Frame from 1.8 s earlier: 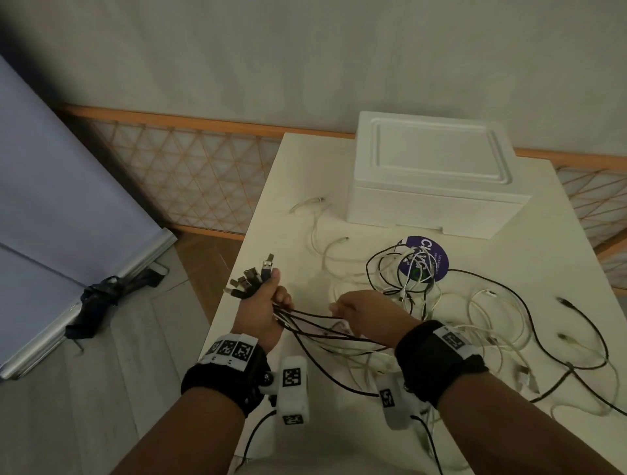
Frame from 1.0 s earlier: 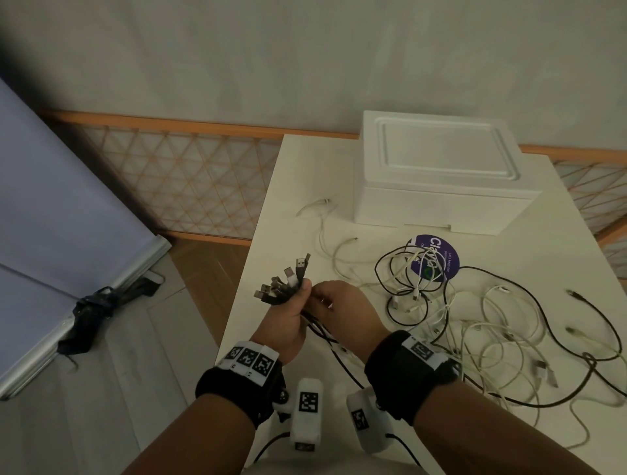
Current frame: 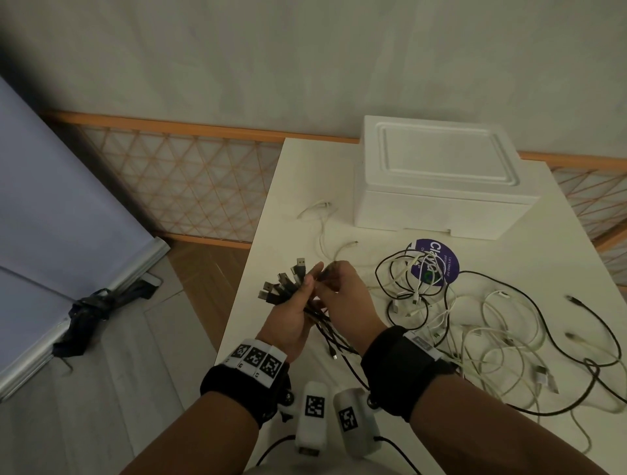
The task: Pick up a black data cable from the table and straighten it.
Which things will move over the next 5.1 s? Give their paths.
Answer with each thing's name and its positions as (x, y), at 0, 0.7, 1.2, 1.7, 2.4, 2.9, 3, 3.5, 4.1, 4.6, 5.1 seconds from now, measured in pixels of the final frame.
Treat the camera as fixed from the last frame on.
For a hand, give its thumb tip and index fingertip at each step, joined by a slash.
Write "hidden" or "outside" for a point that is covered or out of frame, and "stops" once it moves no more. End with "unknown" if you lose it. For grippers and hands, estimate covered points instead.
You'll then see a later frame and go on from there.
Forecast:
bundle of black and white cables: (319, 321) (316, 327) (321, 330) (305, 359) (304, 343) (322, 310) (323, 312) (329, 333) (378, 343) (392, 354) (446, 324)
black data cable: (331, 331) (343, 302) (338, 329) (339, 336) (329, 329) (337, 304) (347, 307) (350, 307) (398, 311) hidden hidden
white data cable: (322, 237) (322, 237) (322, 237) (322, 237) (320, 233) (328, 292) (343, 292) (380, 320) (397, 285) (432, 284) (430, 267)
left hand: (308, 277)/(325, 269) (298, 281)/(300, 287) (313, 281)/(305, 289) (270, 288)/(269, 311) (277, 284)/(282, 295) (293, 252)/(305, 248) (294, 251)/(302, 247) (274, 259)/(286, 268) (371, 264)/(366, 280) (426, 283)/(419, 269) (450, 240)/(468, 255)
right hand: (314, 281)/(320, 275) (340, 257)/(349, 255) (313, 294)/(311, 280) (374, 319)/(397, 327) (324, 274)/(328, 255) (341, 291)/(347, 297) (368, 291)/(390, 310) (454, 331)/(494, 345) (415, 294)/(418, 287) (447, 270)/(444, 269) (443, 285)/(444, 264)

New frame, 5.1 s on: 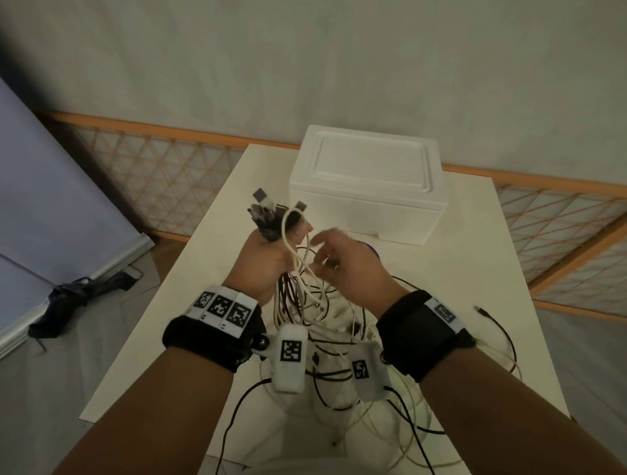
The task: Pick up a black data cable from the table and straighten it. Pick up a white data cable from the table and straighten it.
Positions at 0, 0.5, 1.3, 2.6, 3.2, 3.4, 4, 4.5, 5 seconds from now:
bundle of black and white cables: (288, 297) (284, 317) (284, 327) (256, 296) (261, 364) (255, 363) (253, 360) (272, 328) (276, 332)
white data cable: (294, 250) (318, 227) (422, 200) hidden hidden hidden hidden hidden hidden
white data cable: hidden hidden hidden hidden (326, 298) (298, 308) (329, 243) (312, 249) (302, 257)
left hand: (305, 225)/(309, 236) (323, 253)/(322, 247) (316, 252)/(319, 264) (139, 216)/(150, 247) (226, 263)/(214, 287) (241, 279)/(223, 294) (254, 291)/(235, 298) (281, 258)/(279, 260) (286, 277)/(295, 261)
right hand: (307, 267)/(310, 249) (321, 220)/(319, 230) (326, 230)/(320, 239) (370, 313)/(368, 309) (334, 300)/(357, 306) (283, 347)/(291, 340) (328, 244)/(334, 250) (306, 255)/(313, 260) (288, 260)/(291, 264)

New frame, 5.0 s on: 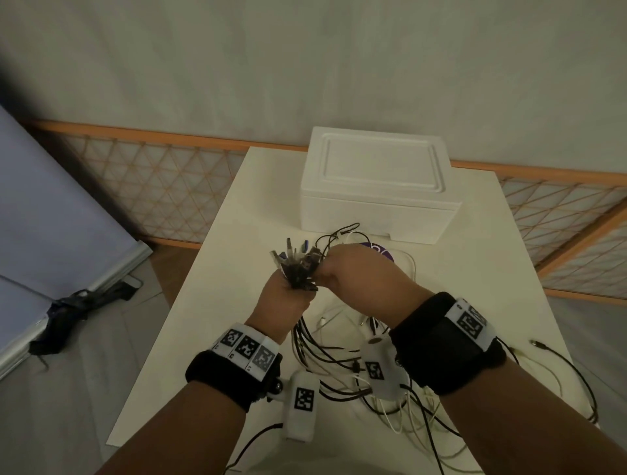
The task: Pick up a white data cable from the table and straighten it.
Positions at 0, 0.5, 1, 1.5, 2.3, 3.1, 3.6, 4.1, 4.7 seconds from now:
bundle of black and white cables: (308, 348) (297, 351) (270, 367) (256, 363) (268, 359) (300, 373) (325, 345) (309, 350) (324, 348)
white data cable: (328, 269) (309, 285) (292, 294) (299, 248) (381, 281) hidden hidden hidden hidden
white data cable: hidden hidden hidden hidden (342, 287) (343, 280) (338, 265) (326, 298) (351, 259)
left hand: (313, 290)/(321, 273) (271, 268)/(276, 280) (232, 275)/(239, 298) (218, 273)/(209, 301) (225, 266)/(221, 289) (299, 295)/(289, 303) (328, 274)/(327, 277) (276, 263)/(263, 285) (334, 266)/(323, 272)
right hand: (316, 274)/(318, 277) (308, 297)/(280, 282) (322, 278)/(313, 277) (342, 227)/(345, 230) (402, 277)/(417, 283) (336, 277)/(332, 278) (331, 263)/(327, 252) (358, 295)/(353, 297) (318, 259)/(319, 253)

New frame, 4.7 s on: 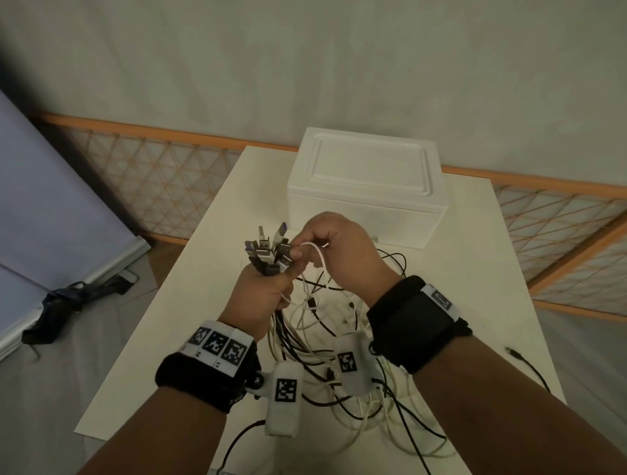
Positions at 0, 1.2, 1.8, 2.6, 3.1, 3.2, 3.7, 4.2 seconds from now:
bundle of black and white cables: (290, 343) (282, 366) (296, 381) (277, 343) (276, 335) (278, 334) (273, 323) (268, 324)
white data cable: (318, 253) (346, 211) (366, 211) (302, 284) (302, 289) (308, 293) (354, 279) (364, 266)
left hand: (306, 261)/(294, 267) (299, 294)/(299, 293) (267, 288)/(271, 300) (267, 251)/(272, 254) (295, 262)/(289, 267) (294, 258)/(291, 261) (250, 241)/(245, 244) (245, 236)/(240, 241)
right hand: (289, 253)/(290, 246) (309, 201)/(312, 217) (394, 192)/(384, 201) (274, 290)/(277, 291) (284, 236)/(285, 240) (282, 235)/(281, 236) (310, 284)/(311, 283) (302, 259)/(300, 263)

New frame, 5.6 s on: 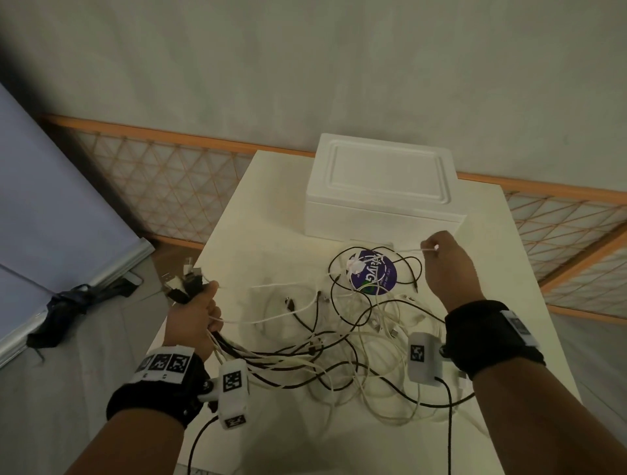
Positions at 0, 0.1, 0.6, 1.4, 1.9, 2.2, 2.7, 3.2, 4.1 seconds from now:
bundle of black and white cables: (263, 359) (266, 356) (278, 334) (270, 392) (289, 352) (281, 336) (302, 346) (273, 346) (258, 353)
white data cable: (333, 269) (286, 308) hidden hidden hidden hidden hidden hidden hidden
white data cable: hidden hidden hidden (289, 319) (292, 289) (320, 307) (289, 238) (307, 312) (369, 320)
left hand: (215, 285)/(204, 297) (222, 278)/(209, 296) (254, 262)/(264, 279) (233, 316)/(217, 339) (261, 265)/(276, 267) (232, 255)/(244, 259) (280, 267)/(282, 272) (222, 272)/(215, 285) (168, 296)/(169, 315)
right hand: (428, 245)/(428, 245) (431, 281)/(434, 272) (275, 350)/(273, 298) (301, 348)/(299, 335) (285, 311)/(309, 318) (371, 309)/(406, 326) (327, 294)/(331, 275) (369, 312)/(382, 318) (530, 274)/(518, 305)

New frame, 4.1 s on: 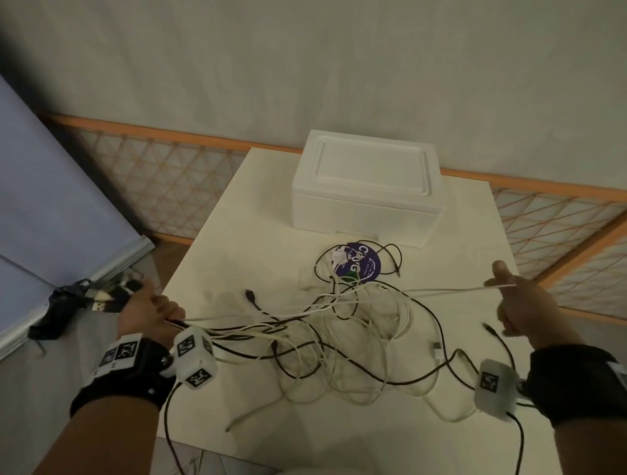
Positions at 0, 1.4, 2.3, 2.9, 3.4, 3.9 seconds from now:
bundle of black and white cables: (240, 335) (234, 359) (244, 344) (231, 331) (217, 322) (220, 323)
thin black data cable: (377, 248) (377, 248) (304, 271) (285, 267) (315, 289) (318, 315)
left hand: (155, 279)/(154, 295) (185, 276)/(172, 293) (245, 263)/(253, 272) (202, 255)/(191, 263) (142, 247)/(139, 271) (147, 240)/(147, 265)
right hand: (495, 257)/(487, 289) (362, 297)/(370, 276) (249, 289)/(253, 283) (359, 264)/(364, 260) (466, 256)/(478, 299) (431, 299)/(432, 301)

